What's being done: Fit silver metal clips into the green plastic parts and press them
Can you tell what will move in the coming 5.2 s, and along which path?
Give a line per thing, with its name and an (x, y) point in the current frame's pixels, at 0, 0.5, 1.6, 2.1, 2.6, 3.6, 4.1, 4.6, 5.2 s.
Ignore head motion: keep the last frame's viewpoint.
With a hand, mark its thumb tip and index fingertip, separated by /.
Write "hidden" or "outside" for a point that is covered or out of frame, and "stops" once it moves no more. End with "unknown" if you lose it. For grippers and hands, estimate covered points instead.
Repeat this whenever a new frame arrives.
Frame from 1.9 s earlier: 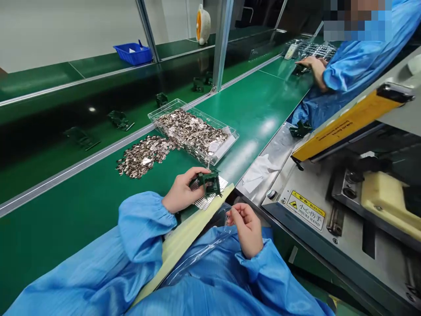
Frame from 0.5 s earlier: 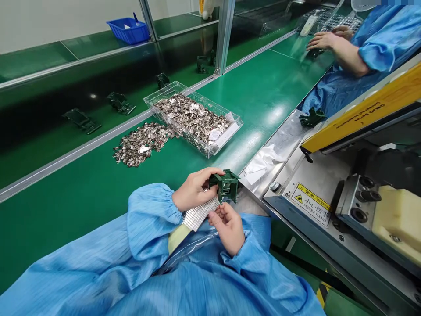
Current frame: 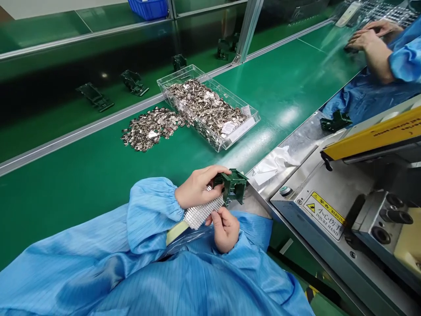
green plastic part: (232, 185) (231, 184) (206, 186) (216, 199) hidden outside hidden hidden hidden
green plastic part: hidden hidden hidden hidden outside (290, 223) (254, 173) (71, 95) (81, 95)
left hand: (218, 185)/(231, 175) (217, 183)/(230, 172) (195, 193)/(197, 178) (209, 207)/(215, 187) outside (277, 233)/(296, 212) (227, 182)/(251, 150) (92, 102)/(61, 90) outside
right hand: (213, 211)/(209, 220) (214, 218)/(212, 222) (203, 187)/(204, 193) (216, 224)/(237, 180) unknown

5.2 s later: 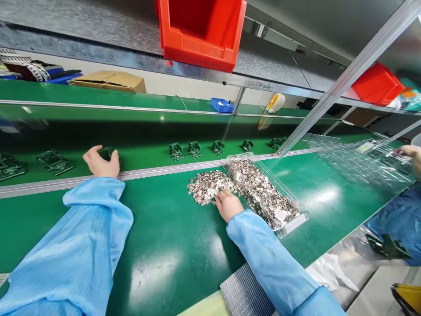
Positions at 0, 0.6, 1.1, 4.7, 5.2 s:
green plastic part: (107, 155) (168, 224) (182, 226) (151, 295) (102, 306)
silver metal clip: hidden (231, 212) (242, 233) hidden hidden
left hand: (120, 152)/(104, 146) (171, 244)/(154, 200) (194, 243)/(184, 215) (162, 298)/(149, 281) unknown
right hand: (218, 199)/(216, 200) (234, 215)/(227, 209) (243, 232)/(238, 232) unknown

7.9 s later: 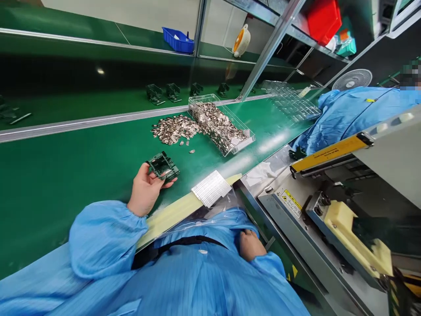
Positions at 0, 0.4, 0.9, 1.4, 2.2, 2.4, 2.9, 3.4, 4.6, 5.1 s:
green plastic part: (368, 237) (368, 237) (368, 237) (368, 237) (368, 237) (368, 237) (368, 237) (368, 237) (264, 210) (265, 190)
green plastic part: (162, 167) (185, 172) (227, 170) (224, 166) (221, 175) (222, 177) (235, 189) (396, 273) (388, 237) hidden
sheet of small silver stickers: (211, 189) (214, 187) (219, 191) (221, 187) (215, 187) stops
left hand: (173, 173)/(161, 166) (195, 178)/(183, 171) (227, 173)/(223, 164) (226, 169)/(219, 161) (215, 180)/(216, 171) (215, 182)/(217, 173) (231, 190)/(233, 180) (339, 237)/(354, 219) (268, 219)/(280, 206) (266, 200)/(277, 190)

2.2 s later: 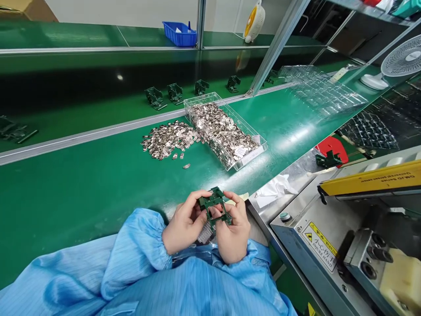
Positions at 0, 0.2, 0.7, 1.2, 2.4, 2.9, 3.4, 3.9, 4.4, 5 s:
green plastic part: outside outside outside outside (277, 248) (277, 230) (124, 98) (134, 100) stops
green plastic part: (214, 205) (215, 209) (230, 232) outside outside hidden hidden hidden hidden hidden
green plastic part: (14, 131) (14, 131) (14, 131) (14, 131) (14, 131) (14, 131) (14, 131) (14, 131) (91, 130) (195, 205)
left hand: (208, 211)/(210, 197) (207, 213)/(211, 200) (226, 230)/(229, 215) outside (282, 274)/(300, 251) (276, 261)/(295, 243) (130, 102)/(113, 91) (47, 141)/outside (119, 145)/(98, 134) (200, 219)/(194, 195)
right hand: (215, 207)/(214, 210) (214, 208)/(219, 212) (229, 228)/(235, 212) outside unknown

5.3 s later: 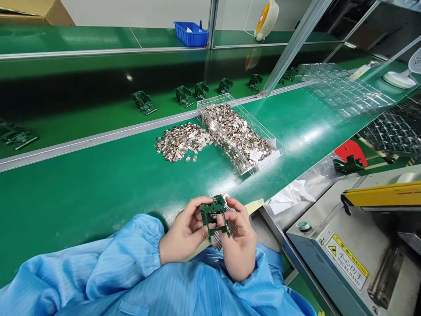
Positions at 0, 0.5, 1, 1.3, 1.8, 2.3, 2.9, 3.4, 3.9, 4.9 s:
green plastic part: (215, 217) (211, 217) (216, 231) (230, 229) (246, 201) (245, 201) (243, 207) (245, 206) (246, 208) (254, 226)
left hand: (215, 226)/(212, 203) (210, 217)/(210, 203) (216, 229)/(214, 216) (231, 229)/(228, 213) (247, 208)/(240, 191) (248, 208)/(240, 190) (240, 211)/(241, 194) (238, 209)/(243, 196) (239, 212)/(243, 199) (249, 227)/(252, 208)
right hand: (219, 219)/(217, 220) (218, 218)/(219, 218) (221, 230)/(225, 234) (254, 239)/(247, 236) (237, 228)/(229, 230) (225, 243)/(221, 247) (258, 220)/(256, 218) (246, 209)/(243, 207) (244, 207)/(246, 213) (264, 230)/(270, 216)

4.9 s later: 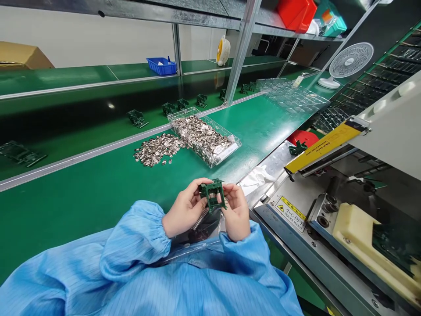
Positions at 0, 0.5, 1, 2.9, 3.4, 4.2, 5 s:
green plastic part: (396, 250) (396, 250) (374, 220) hidden (119, 121) stops
green plastic part: (212, 195) outside outside hidden hidden hidden hidden
green plastic part: (20, 154) (20, 154) (20, 154) (20, 154) (20, 154) (87, 188) (139, 189)
silver metal clip: hidden hidden hidden (168, 158) (175, 158) hidden (167, 191)
left hand: (210, 197)/(212, 183) (340, 261)/(366, 236) (386, 251)/(382, 211) unknown
right hand: (221, 196)/(226, 187) outside outside (176, 161)/(172, 162) (180, 159)/(179, 164) (176, 163)/(172, 163) (175, 194)/(177, 198)

